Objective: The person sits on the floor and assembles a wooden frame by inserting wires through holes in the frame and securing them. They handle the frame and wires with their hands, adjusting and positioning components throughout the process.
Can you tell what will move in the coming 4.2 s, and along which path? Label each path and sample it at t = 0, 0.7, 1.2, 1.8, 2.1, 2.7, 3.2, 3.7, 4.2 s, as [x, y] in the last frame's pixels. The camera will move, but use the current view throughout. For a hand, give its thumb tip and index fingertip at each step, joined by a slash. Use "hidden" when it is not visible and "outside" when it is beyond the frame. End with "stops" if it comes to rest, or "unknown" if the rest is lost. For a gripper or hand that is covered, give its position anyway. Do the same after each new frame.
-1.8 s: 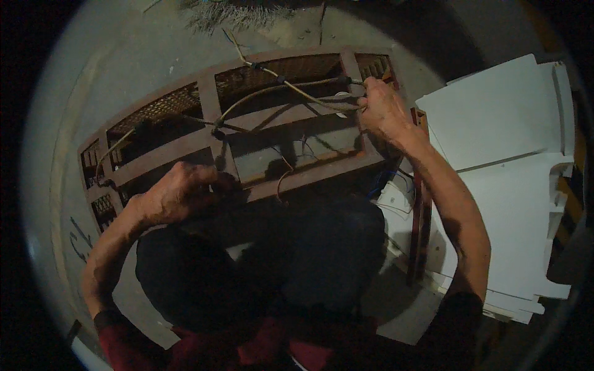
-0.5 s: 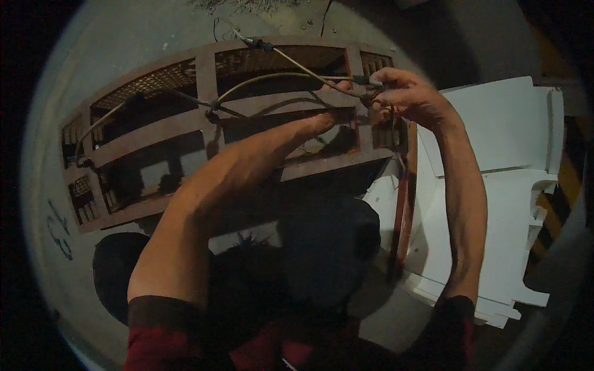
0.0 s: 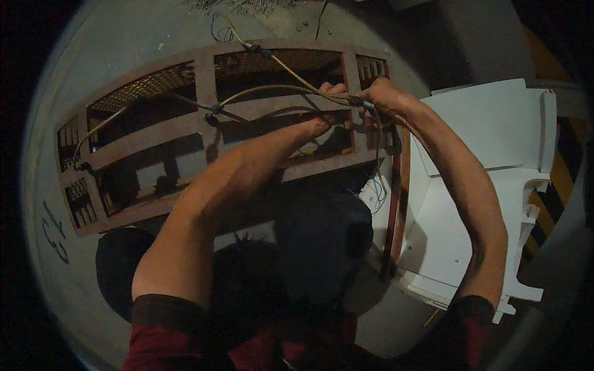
taped yellowish wire harness: [362, 103] [364, 133] [360, 149] [359, 147] [359, 150] [359, 150] [361, 154] [358, 155] [355, 157]
left hand: [346, 111]/[349, 98] [351, 114]/[355, 100] [350, 105]/[355, 96] [349, 104]/[352, 96] [351, 105]/[355, 96] [351, 100]/[356, 92] [352, 102]/[353, 96] [352, 103]/[356, 95] [353, 108]/[355, 94]
right hand: [355, 96]/[358, 107] [356, 99]/[363, 108] [365, 106]/[372, 99] [358, 98]/[363, 107] [361, 104]/[371, 101] [363, 101]/[371, 100] [361, 105]/[373, 98] [363, 102]/[368, 99] [360, 101]/[369, 103]

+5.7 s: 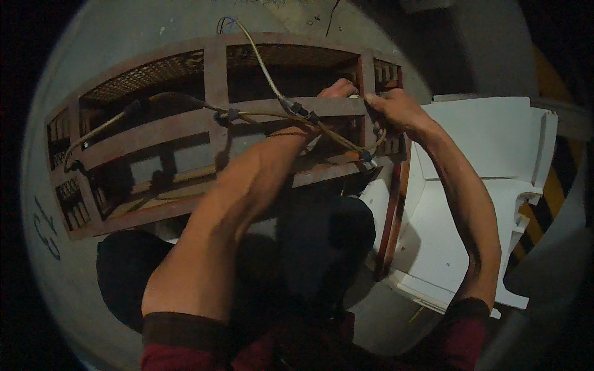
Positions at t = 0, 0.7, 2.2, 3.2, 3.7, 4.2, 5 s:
brown wooden lattice frame: [218, 126] [217, 125] [214, 133] [218, 132] [213, 123] [204, 117] [206, 104]
taped yellowish wire harness: [366, 156] [365, 157] [361, 171] [320, 179] [318, 282] [299, 302] [316, 301]
left hand: [358, 111]/[357, 98] [356, 118]/[361, 106] [354, 116]/[360, 106] [359, 106]/[360, 96] [356, 104]/[357, 90] [355, 106]/[360, 87] [331, 120]/[337, 110]
right hand: [370, 97]/[378, 116] [369, 107]/[378, 119] [367, 113]/[378, 124] [388, 147]/[388, 169] [387, 222]/[378, 246] [356, 331]/[347, 334] [439, 311]/[432, 312]

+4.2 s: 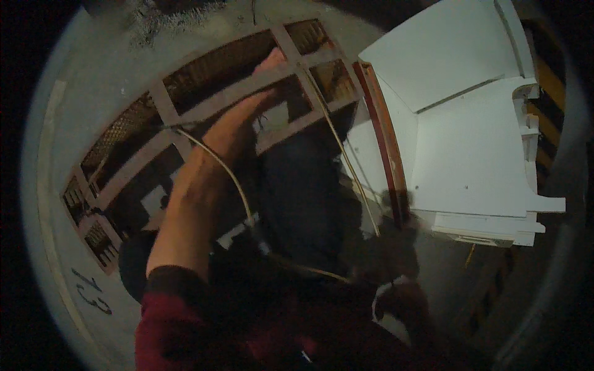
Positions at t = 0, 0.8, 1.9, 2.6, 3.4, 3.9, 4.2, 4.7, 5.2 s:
brown wooden lattice frame: [181, 139] [179, 129] [183, 135] [183, 136] [189, 143] [177, 104] [173, 95] [171, 94] [165, 98]
taped yellowish wire harness: [261, 243] [278, 239] stops
white lamp socket with wire: hidden hidden hidden [259, 125] [290, 84] [226, 235] [327, 203] [402, 175] hidden
left hand: [300, 72]/[297, 54] [287, 94]/[289, 82] [236, 145]/[232, 138] [261, 131]/[256, 125] [248, 125]/[261, 95] [232, 76]/[247, 45] [220, 55]/[231, 32] [222, 109]/[238, 89] [164, 93]/[159, 80]
right hand: [388, 282]/[381, 288] [474, 237]/[468, 241] [330, 59]/[321, 63] [280, 135]/[274, 123] [273, 102]/[280, 131] [219, 284]/[236, 296] [464, 224]/[455, 236] [402, 203]/[404, 207] [356, 223]/[360, 231]

